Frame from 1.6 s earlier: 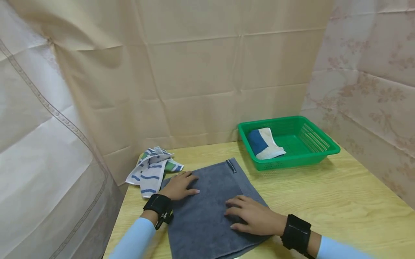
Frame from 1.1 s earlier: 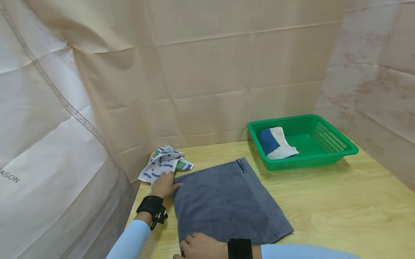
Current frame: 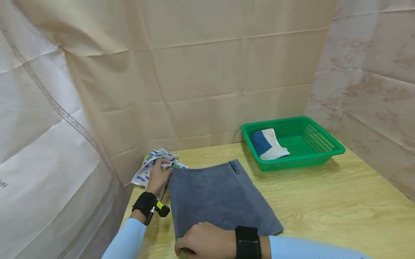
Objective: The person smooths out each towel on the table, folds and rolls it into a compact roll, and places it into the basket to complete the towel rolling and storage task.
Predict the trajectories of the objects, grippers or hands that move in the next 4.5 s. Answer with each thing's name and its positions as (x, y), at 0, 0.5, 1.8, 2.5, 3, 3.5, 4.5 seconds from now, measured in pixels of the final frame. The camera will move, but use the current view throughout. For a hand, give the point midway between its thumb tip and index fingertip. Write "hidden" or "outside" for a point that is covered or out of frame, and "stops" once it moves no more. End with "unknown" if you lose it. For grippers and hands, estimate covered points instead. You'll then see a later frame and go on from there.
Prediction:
dark gray towel: (218, 203) (233, 203) (217, 212) (213, 210) (214, 210) (222, 211) (220, 213)
left hand: (173, 166) (216, 163) (208, 180) (209, 179) (208, 169) (225, 173) (200, 179)
right hand: (182, 256) (255, 225) (219, 173) (230, 234) (234, 252) unknown

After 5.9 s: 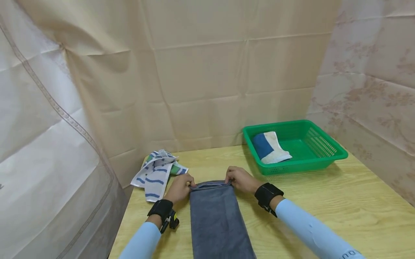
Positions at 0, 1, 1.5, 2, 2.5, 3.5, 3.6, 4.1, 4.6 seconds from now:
dark gray towel: (218, 221) (217, 221) (218, 221) (220, 221) (221, 220) (221, 222) (222, 222) (219, 213) (217, 217)
left hand: (192, 188) (197, 189) (196, 192) (196, 192) (196, 193) (199, 193) stops

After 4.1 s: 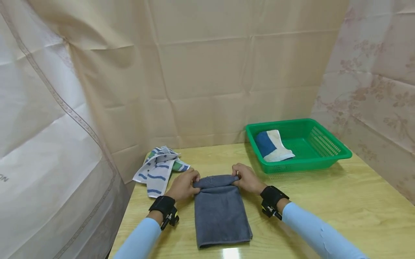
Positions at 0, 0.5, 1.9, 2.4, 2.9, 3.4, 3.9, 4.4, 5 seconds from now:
dark gray towel: (221, 210) (218, 215) (223, 210) (221, 209) (220, 201) (220, 203) (221, 204) (220, 206) (217, 194)

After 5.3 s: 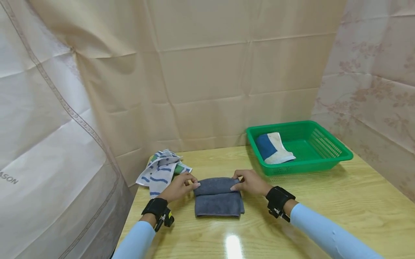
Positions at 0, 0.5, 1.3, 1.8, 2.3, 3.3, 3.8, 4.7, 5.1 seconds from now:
left hand: (199, 186) (199, 184) (199, 192) (197, 194) (197, 186) (201, 193) (202, 190) (206, 194) (206, 200)
right hand: (232, 185) (233, 181) (234, 189) (231, 186) (231, 182) (234, 192) (232, 190) (230, 195) (229, 197)

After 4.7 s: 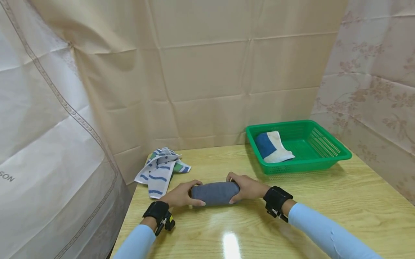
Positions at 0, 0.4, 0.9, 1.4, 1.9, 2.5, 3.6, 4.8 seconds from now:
dark gray towel: (215, 194) (215, 196) (215, 196) (233, 178) (264, 150) (273, 147) (279, 141) (300, 135)
left hand: (205, 193) (205, 199) (205, 197) (211, 188) (253, 166) (264, 166) stops
right hand: (229, 193) (229, 196) (230, 196) (248, 183) (277, 161) (285, 159) (292, 152) (311, 145)

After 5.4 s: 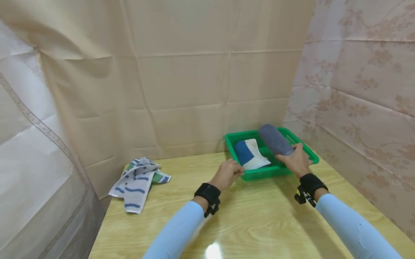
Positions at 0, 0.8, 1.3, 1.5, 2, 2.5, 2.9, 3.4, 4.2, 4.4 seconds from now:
dark gray towel: (276, 141) (274, 145) (271, 147) (270, 147) (269, 149) (269, 151) stops
right hand: (285, 151) (283, 152) (280, 153) (281, 152) (278, 155) (277, 156) (277, 157) (275, 162) (276, 163) (279, 160)

